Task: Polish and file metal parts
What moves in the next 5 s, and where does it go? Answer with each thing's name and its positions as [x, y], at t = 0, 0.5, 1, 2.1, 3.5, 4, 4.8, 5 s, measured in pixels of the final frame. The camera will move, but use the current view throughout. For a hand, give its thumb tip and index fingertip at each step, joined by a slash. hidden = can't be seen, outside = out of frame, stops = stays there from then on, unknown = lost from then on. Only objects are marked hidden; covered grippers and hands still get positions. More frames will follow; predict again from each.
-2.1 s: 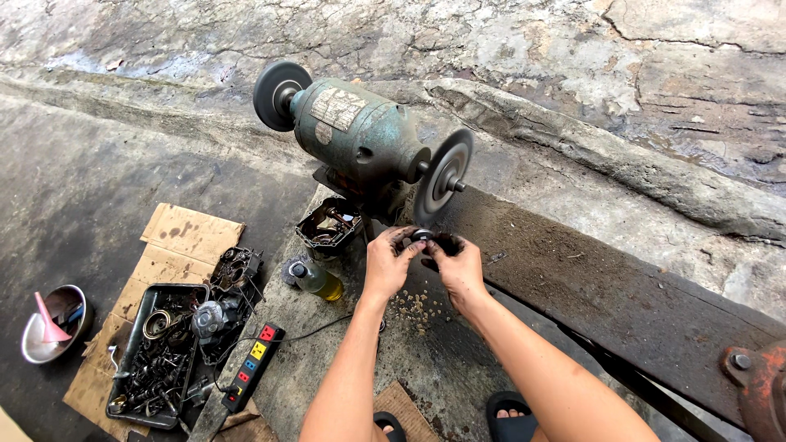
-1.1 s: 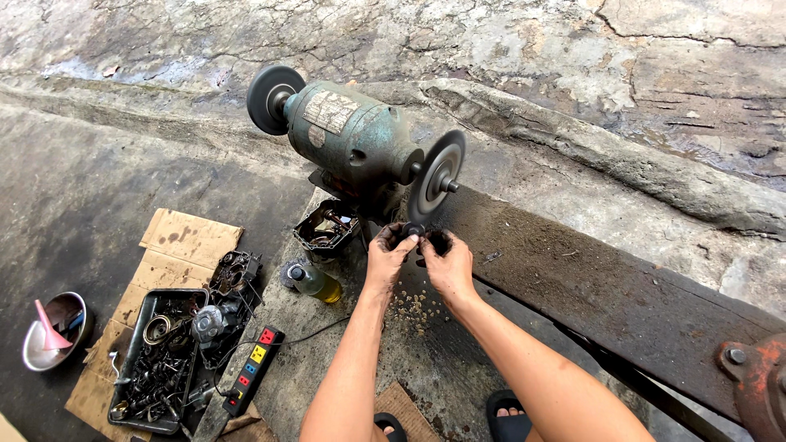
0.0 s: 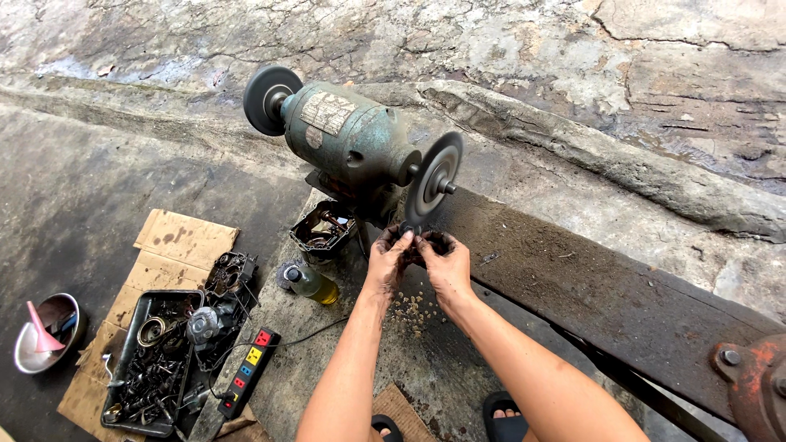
small round metal cap: [411, 230] [411, 235] [409, 234] [152, 428] hidden hidden hidden hidden
small round metal cap: hidden hidden hidden [333, 348] [389, 268] [411, 236] [421, 232] [427, 237]
left hand: [416, 228]/[412, 224] [419, 243]/[407, 230] [417, 240]/[407, 229] [163, 413]/[152, 424] [395, 273]/[390, 258] [422, 242]/[404, 230] [432, 240]/[417, 228] [432, 245]/[417, 233]
right hand: [415, 236]/[420, 234] [419, 239]/[422, 238] [415, 239]/[420, 235] [403, 302]/[400, 294] [409, 267]/[407, 262] [419, 242]/[419, 245] [428, 237]/[431, 238] [434, 236]/[436, 236]

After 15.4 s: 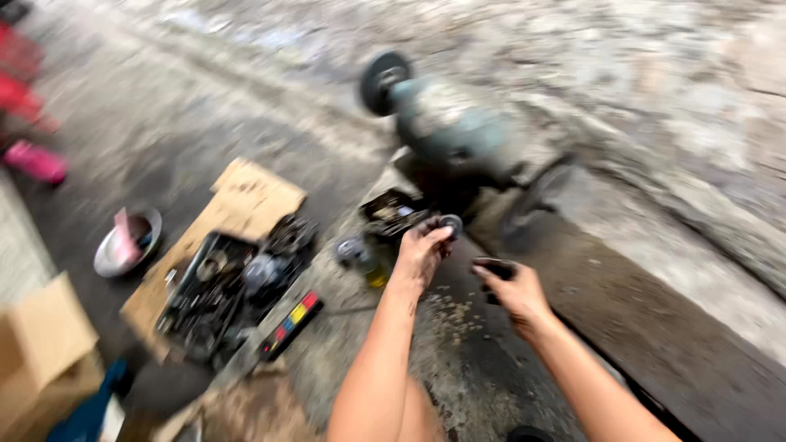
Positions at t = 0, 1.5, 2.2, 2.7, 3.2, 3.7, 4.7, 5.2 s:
domed metal cover: hidden hidden [461, 307] [485, 264] [509, 254] [489, 248] [492, 252] [503, 260]
left hand: [454, 229]/[450, 222] [399, 354]/[383, 321] [449, 336]/[463, 253] [478, 274]/[468, 254] [502, 253]/[500, 239] [476, 254]/[469, 240] [475, 254]/[473, 243] [492, 262]/[483, 246]
right hand: [474, 269]/[478, 262] [463, 347]/[459, 325] [470, 295]/[471, 285] [494, 274]/[498, 272] [512, 265]/[513, 268] [500, 258]/[501, 253] [501, 265]/[502, 260] [511, 271]/[511, 262]

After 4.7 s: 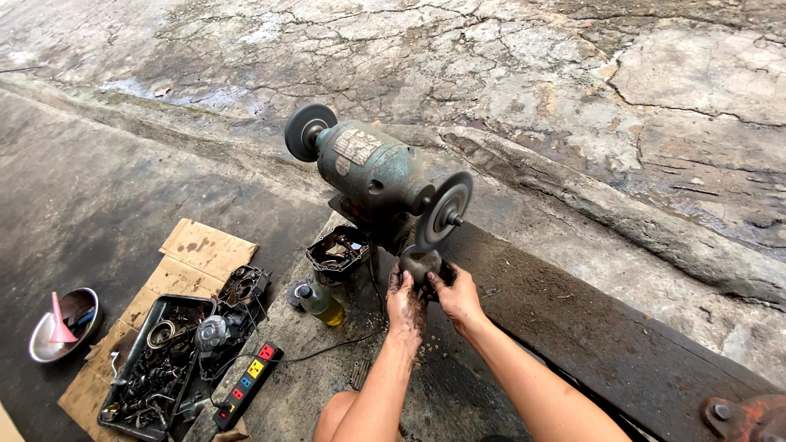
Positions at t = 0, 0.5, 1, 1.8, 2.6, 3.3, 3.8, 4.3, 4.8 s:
domed metal cover: [420, 263] [432, 269] [418, 264] [425, 264] [427, 264] [418, 265] [436, 268] [413, 252] [432, 262]
left hand: [407, 267]/[404, 258] [422, 272]/[414, 259] [411, 270]/[403, 262] [427, 274]/[417, 257] [428, 275]/[419, 261] [421, 273]/[413, 260] [440, 283]/[427, 265] [424, 270]/[407, 253] [437, 276]/[427, 257]
right hand: [427, 272]/[430, 268] [438, 276]/[438, 269] [426, 270]/[432, 262] [438, 268]/[442, 262] [432, 278]/[438, 277] [434, 281]/[435, 279] [443, 282]/[446, 282] [427, 263]/[428, 265] [440, 278]/[439, 282]

